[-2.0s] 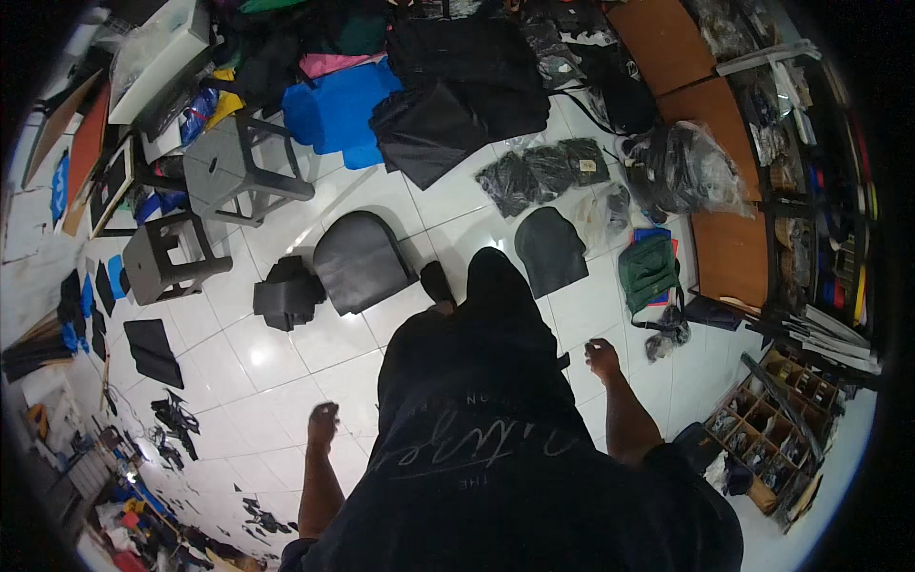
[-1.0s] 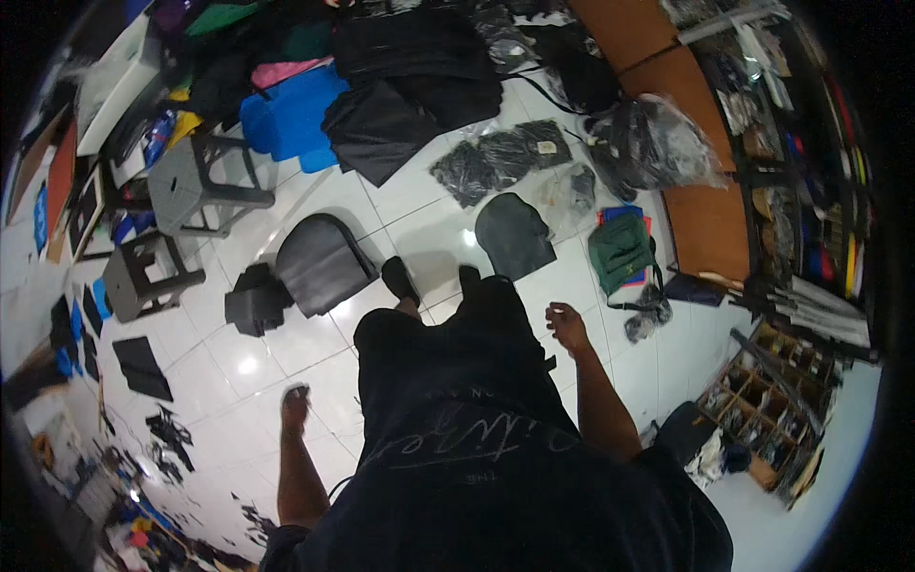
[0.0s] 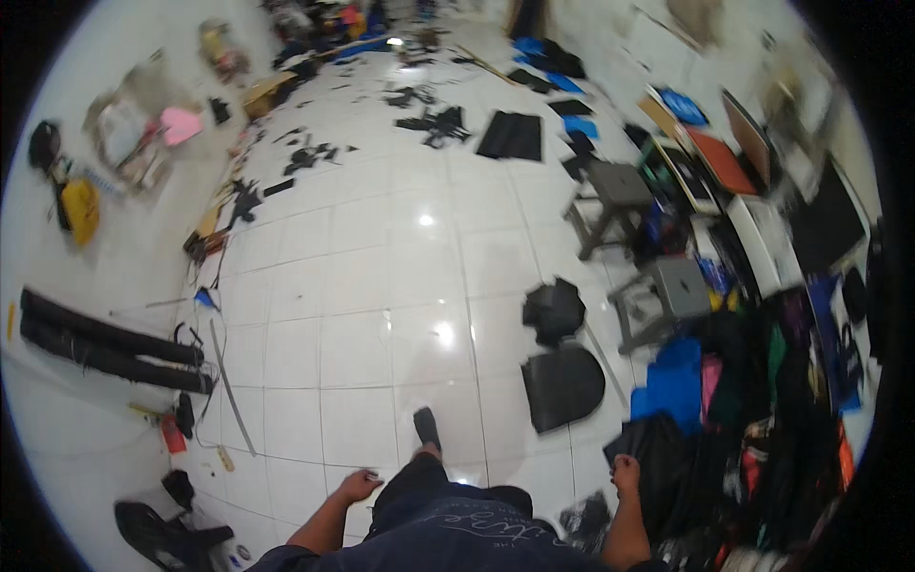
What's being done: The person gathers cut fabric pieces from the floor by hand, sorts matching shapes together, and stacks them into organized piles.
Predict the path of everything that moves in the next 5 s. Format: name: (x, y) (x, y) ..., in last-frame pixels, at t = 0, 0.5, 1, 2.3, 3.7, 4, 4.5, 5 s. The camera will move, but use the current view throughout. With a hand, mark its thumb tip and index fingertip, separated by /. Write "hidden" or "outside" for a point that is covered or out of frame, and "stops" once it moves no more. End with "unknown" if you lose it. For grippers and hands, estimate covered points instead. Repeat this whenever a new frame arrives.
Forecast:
left hand: (384, 480)/(374, 475) (322, 354)/(319, 358) (315, 310)/(314, 318) (278, 189)/(279, 196) (314, 165)/(313, 174) stops
right hand: (618, 461)/(617, 462) (524, 420)/(527, 420) (495, 202)/(499, 206) (348, 97)/(351, 101) (338, 159)/(347, 163) (338, 160)/(345, 165) (329, 144)/(334, 148) (323, 149)/(331, 149)

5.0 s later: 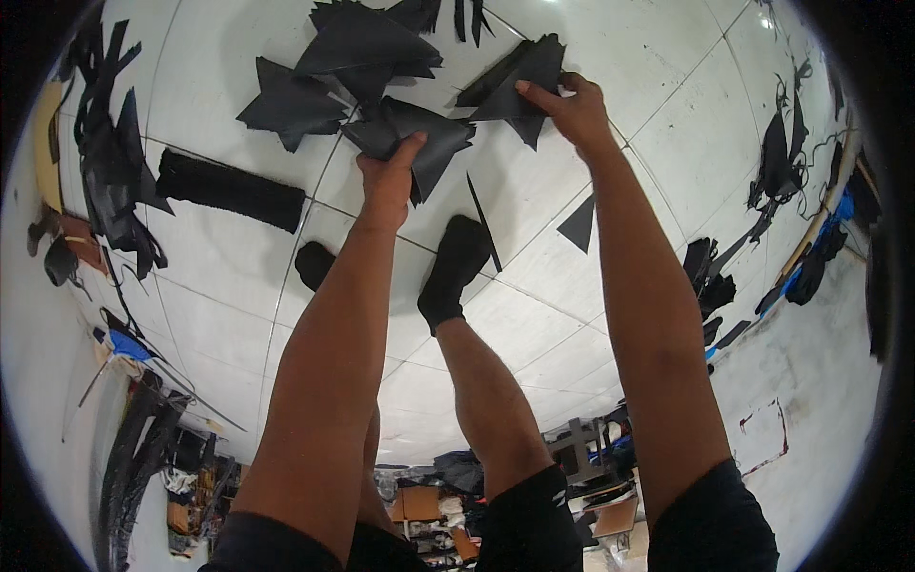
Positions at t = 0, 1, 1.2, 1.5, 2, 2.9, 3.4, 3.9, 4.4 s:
stack of black triangular fabric pieces: (412, 140) (413, 143) (406, 148) (384, 263) (155, 477) (483, 556) (518, 528) (499, 529) (511, 525)
small stack of black triangular fabric pieces: (523, 89) (489, 96) (480, 99) (541, 212) (459, 546) (338, 546) (364, 545) (417, 533) (452, 531)
left hand: (418, 137)/(385, 146) (426, 137)/(398, 142) (417, 143)/(398, 145) (381, 259)/(364, 239) (181, 472)/(107, 396) (475, 561)/(492, 548) (515, 530)/(520, 526) (497, 531)/(503, 524) (511, 526)/(514, 521)
right hand: (519, 88)/(548, 82) (487, 89)/(503, 88) (477, 92)/(491, 90) (525, 199)/(538, 182) (459, 534)/(461, 523) (334, 537)/(330, 527) (360, 541)/(353, 532) (412, 530)/(410, 523) (448, 528)/(446, 521)

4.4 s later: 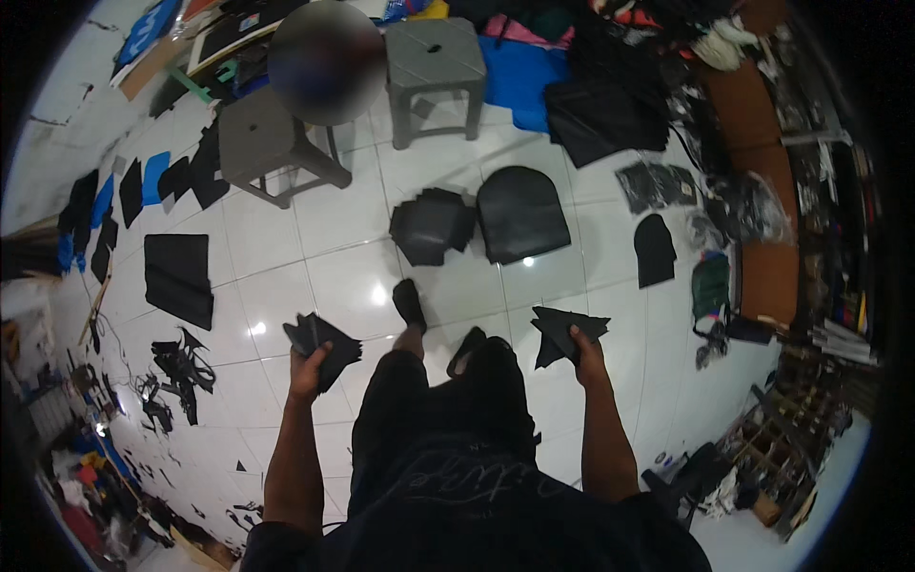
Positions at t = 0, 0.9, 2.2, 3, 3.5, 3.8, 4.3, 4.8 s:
stack of black triangular fabric pieces: (325, 347) (384, 174) (375, 185) hidden hidden hidden hidden hidden
small stack of black triangular fabric pieces: (565, 333) (426, 166) (407, 172) hidden hidden hidden hidden hidden
left hand: (327, 347)/(322, 333) (387, 173)/(383, 172) (408, 399)/(407, 405) (361, 523)/(371, 523) (329, 510)/(343, 506) (321, 531)/(333, 529) (284, 561)/(290, 557) (281, 519)/(293, 517)
right hand: (572, 327)/(568, 320) (422, 158)/(428, 162) (550, 248)/(551, 238) (293, 340)/(301, 329) (149, 397)/(151, 389) (175, 471)/(175, 461) (225, 528)/(223, 519) (261, 519)/(261, 512)

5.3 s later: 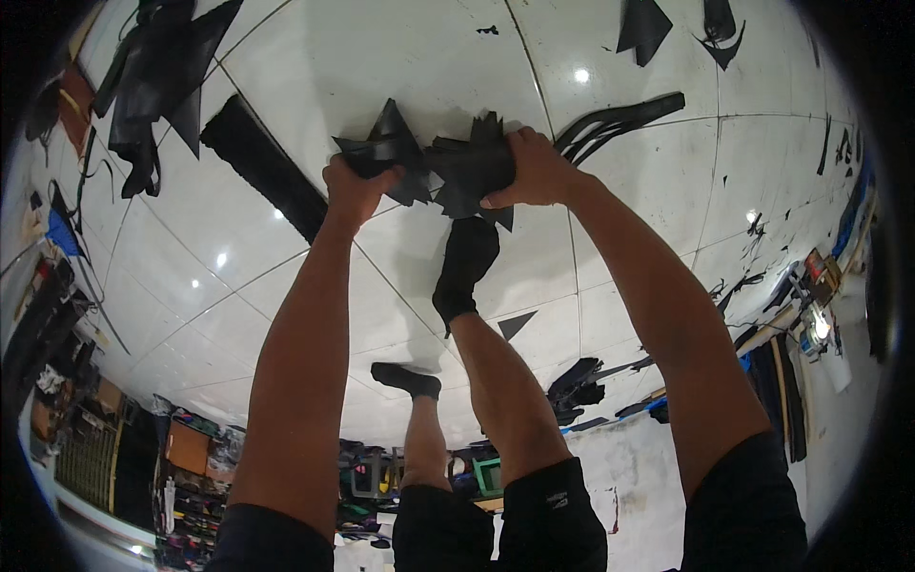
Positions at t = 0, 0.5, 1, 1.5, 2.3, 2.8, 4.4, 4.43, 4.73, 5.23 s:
star-shaped stack of black fabric triangles: (383, 153) (382, 148) (380, 145) (379, 173) hidden outside (346, 528) (346, 528) (340, 524) (318, 505)
thick fanned stack of black fabric triangles: (472, 169) (462, 172) (452, 176) (468, 202) (461, 568) (333, 546) (243, 499) (244, 499) (258, 495) (280, 480)
left hand: (401, 170)/(369, 162) (406, 166)/(386, 156) (406, 167)/(390, 147) (409, 194)/(396, 171) unknown
right hand: (491, 203)/(510, 140) (465, 213)/(493, 159) (453, 219)/(488, 160) (473, 252)/(502, 181) outside/(459, 571) (329, 569)/(337, 549) (245, 512)/(246, 503) (246, 511)/(247, 503) (259, 506)/(261, 499) (280, 489)/(281, 482)

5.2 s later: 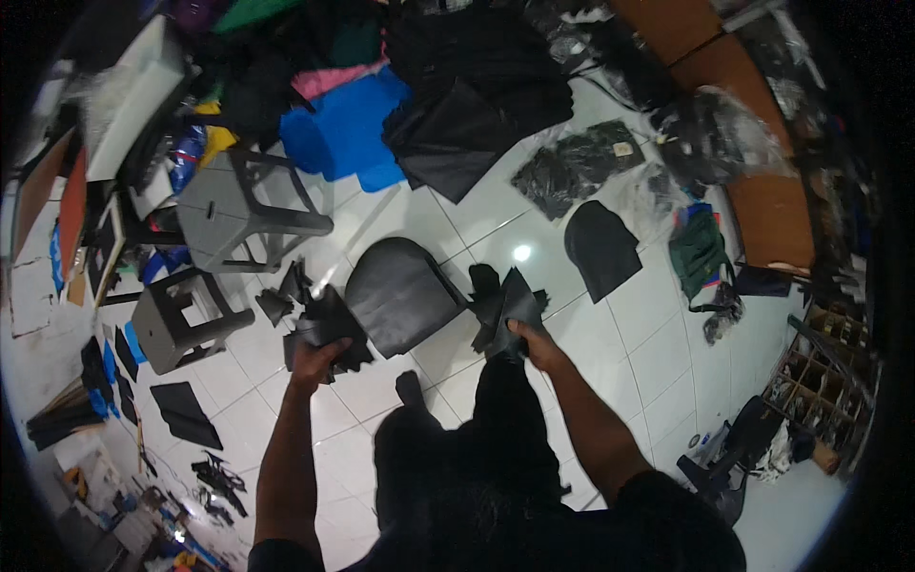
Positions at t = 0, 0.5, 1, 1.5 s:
star-shaped stack of black fabric triangles: (332, 329) (407, 209) (403, 212) (393, 216)
thick fanned stack of black fabric triangles: (508, 312) (459, 229) (434, 229) (435, 235)
left hand: (344, 347)/(340, 330) (415, 224)/(410, 218) (409, 230)/(385, 212) (421, 270)/(409, 260)
right hand: (511, 322)/(503, 315) (457, 235)/(455, 235) (434, 234)/(438, 229) (446, 233)/(450, 226)

